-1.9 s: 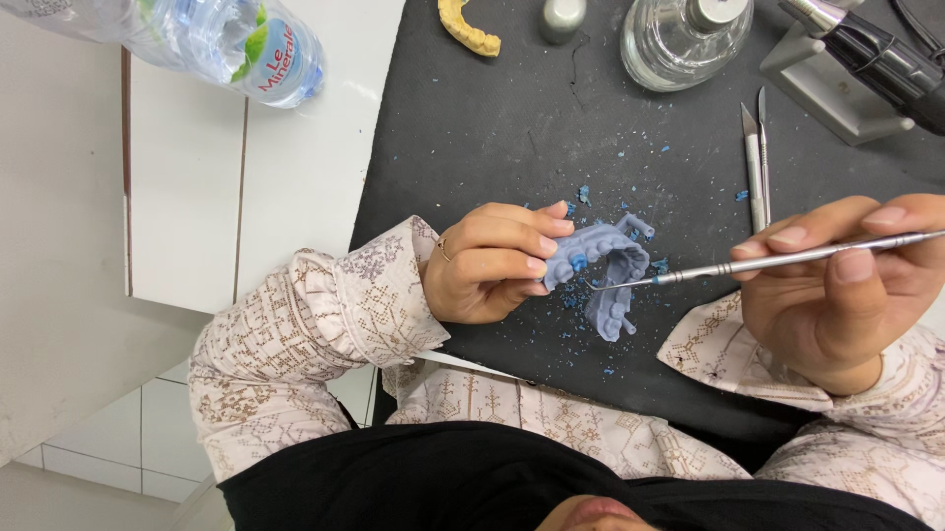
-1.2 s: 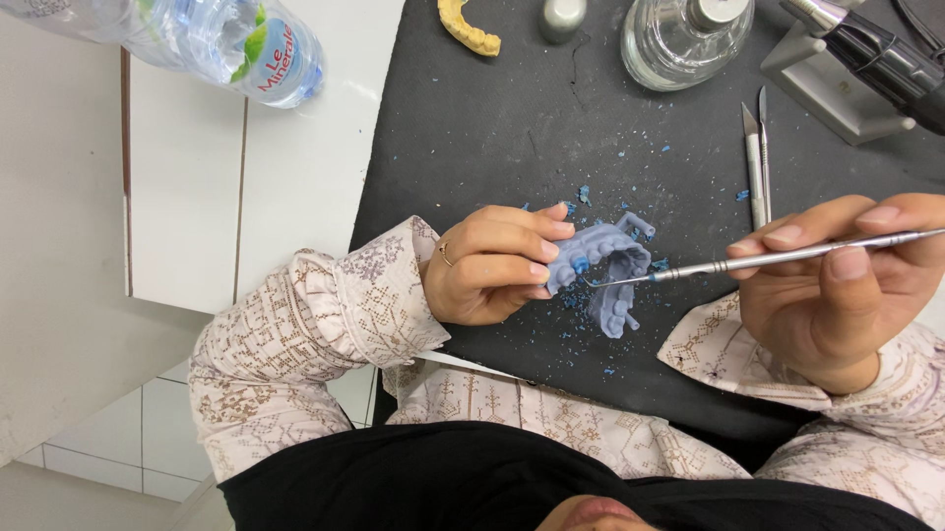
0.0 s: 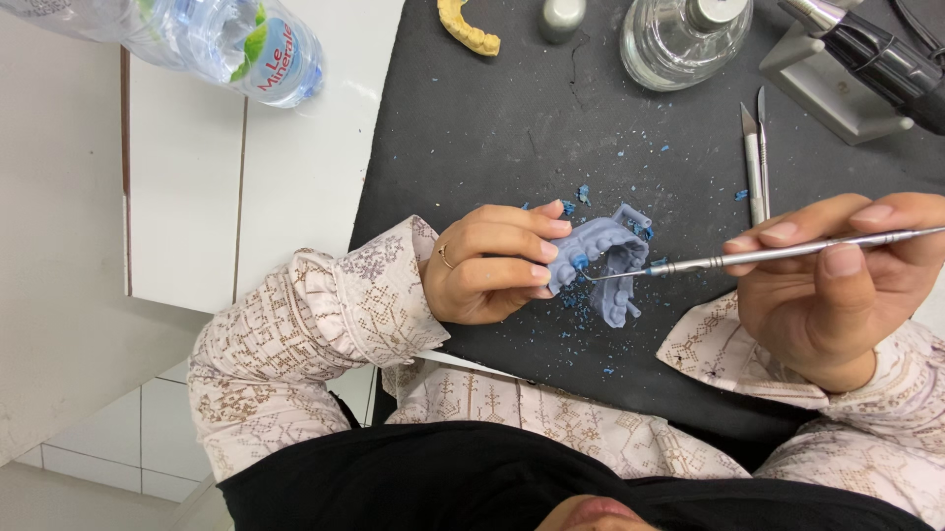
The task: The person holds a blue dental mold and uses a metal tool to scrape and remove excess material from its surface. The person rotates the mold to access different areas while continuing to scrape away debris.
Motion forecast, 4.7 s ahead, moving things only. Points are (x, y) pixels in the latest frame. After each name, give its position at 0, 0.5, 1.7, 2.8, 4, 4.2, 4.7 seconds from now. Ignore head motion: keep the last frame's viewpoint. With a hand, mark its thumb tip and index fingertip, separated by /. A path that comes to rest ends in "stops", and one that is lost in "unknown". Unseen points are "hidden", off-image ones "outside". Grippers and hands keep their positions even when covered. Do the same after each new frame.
blue dental mold: (608, 240) (608, 239) (609, 239) (619, 248) (640, 236) (633, 238) (630, 243)
metal dental scraping tool with curved tip: (772, 254) (773, 254) (779, 256) (794, 296) (787, 340) (764, 356) (773, 354)
left hand: (557, 292)/(540, 270) (557, 290)/(539, 269) (557, 293)/(540, 271) (560, 290)/(541, 289) (557, 297)/(544, 271) (566, 309)/(543, 285) (567, 301)/(550, 293)
right hand: (837, 245)/(868, 208) (837, 245)/(870, 208) (849, 249)/(878, 212) (893, 297)/(918, 258) (906, 400)/(907, 350) (864, 406)/(912, 378) (903, 409)/(922, 375)

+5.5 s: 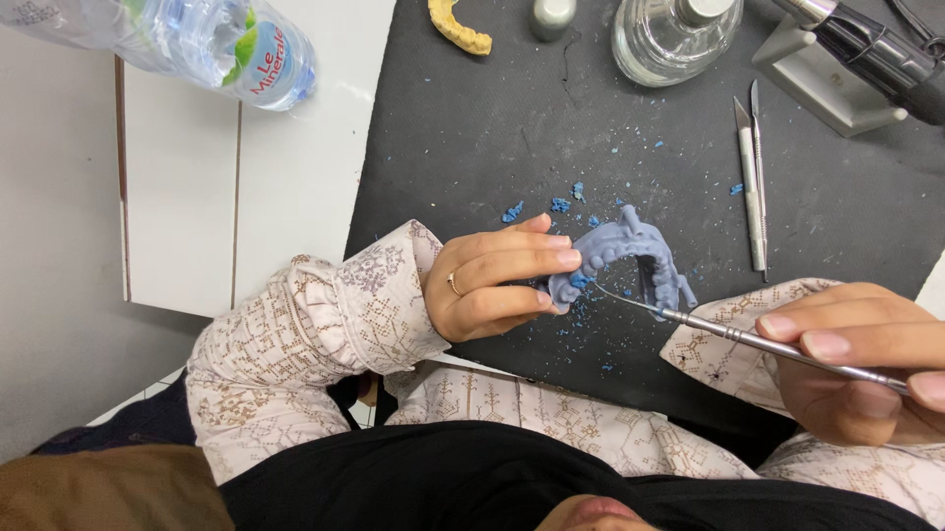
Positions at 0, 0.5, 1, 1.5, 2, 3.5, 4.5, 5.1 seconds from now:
metal dental scraping tool with curved tip: (766, 345) (755, 343) (747, 338) (742, 343) (750, 343) (746, 349) stops
left hand: (565, 298)/(543, 290) (563, 316)/(539, 294) stops
right hand: (894, 394)/(919, 361) (872, 392)/(906, 353) (856, 376)/(910, 348) (841, 378)/(893, 354) (862, 394)/(899, 358) (842, 392)/(887, 359) (836, 394)/(876, 360) (871, 397)/(867, 353)

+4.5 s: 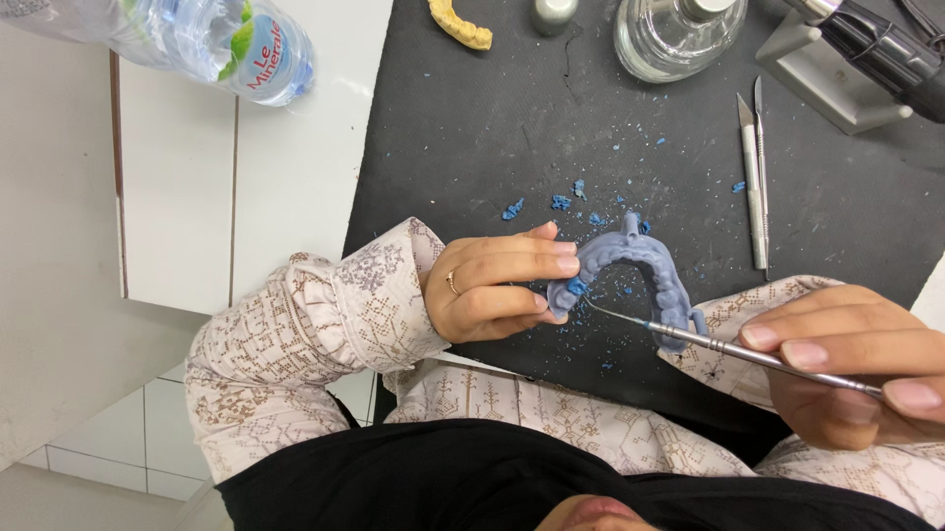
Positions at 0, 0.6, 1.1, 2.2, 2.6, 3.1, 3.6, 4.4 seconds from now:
blue dental mold: (631, 246) (632, 247) (614, 232) (584, 201) stops
metal dental scraping tool with curved tip: (752, 355) (757, 354) (898, 131) (819, 82) (798, 83) stops
left hand: (565, 315)/(540, 297) (567, 313)/(541, 296) (560, 285)/(536, 278) (528, 235)/(513, 211) (530, 235)/(518, 206) stops
right hand: (846, 399)/(888, 366) (883, 403)/(879, 357) outside (814, 94)/(835, 106) (804, 95)/(801, 119) (803, 88)/(801, 116) (810, 90)/(804, 117) (802, 95)/(810, 118)

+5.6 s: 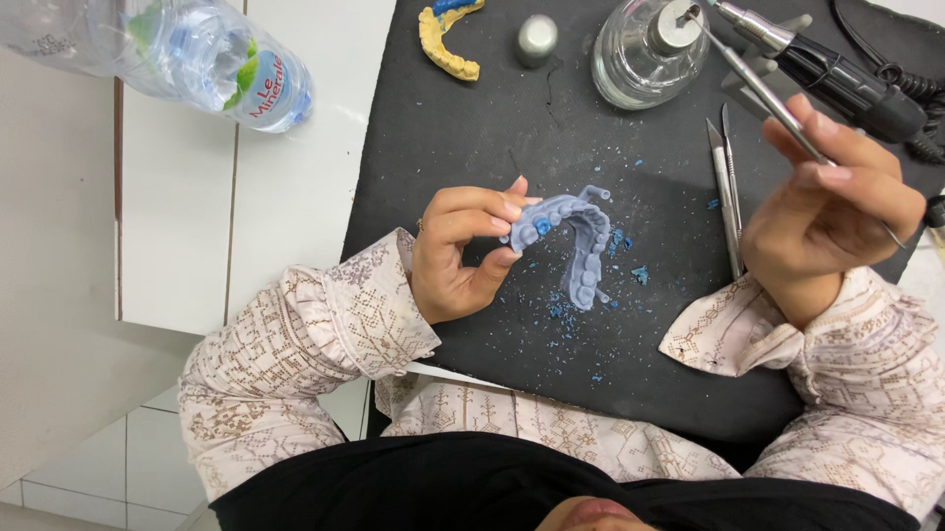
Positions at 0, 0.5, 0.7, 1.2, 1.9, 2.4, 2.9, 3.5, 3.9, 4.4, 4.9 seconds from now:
blue dental mold: (573, 212) (583, 235) stops
metal dental scraping tool with curved tip: (786, 118) (712, 359) (690, 359) (679, 350) (677, 348) (678, 348) (676, 346) (677, 349) stops
left hand: (515, 257)/(499, 224) (528, 300)/(503, 274) (531, 304)/(504, 280) stops
right hand: (815, 161)/(836, 163) (811, 429)/(828, 430) (757, 399)/(815, 416) (747, 385)/(806, 406) (747, 390)/(803, 404) (747, 386)/(803, 402) (739, 382)/(803, 403) (744, 383)/(801, 405) (744, 387)/(803, 405) stops

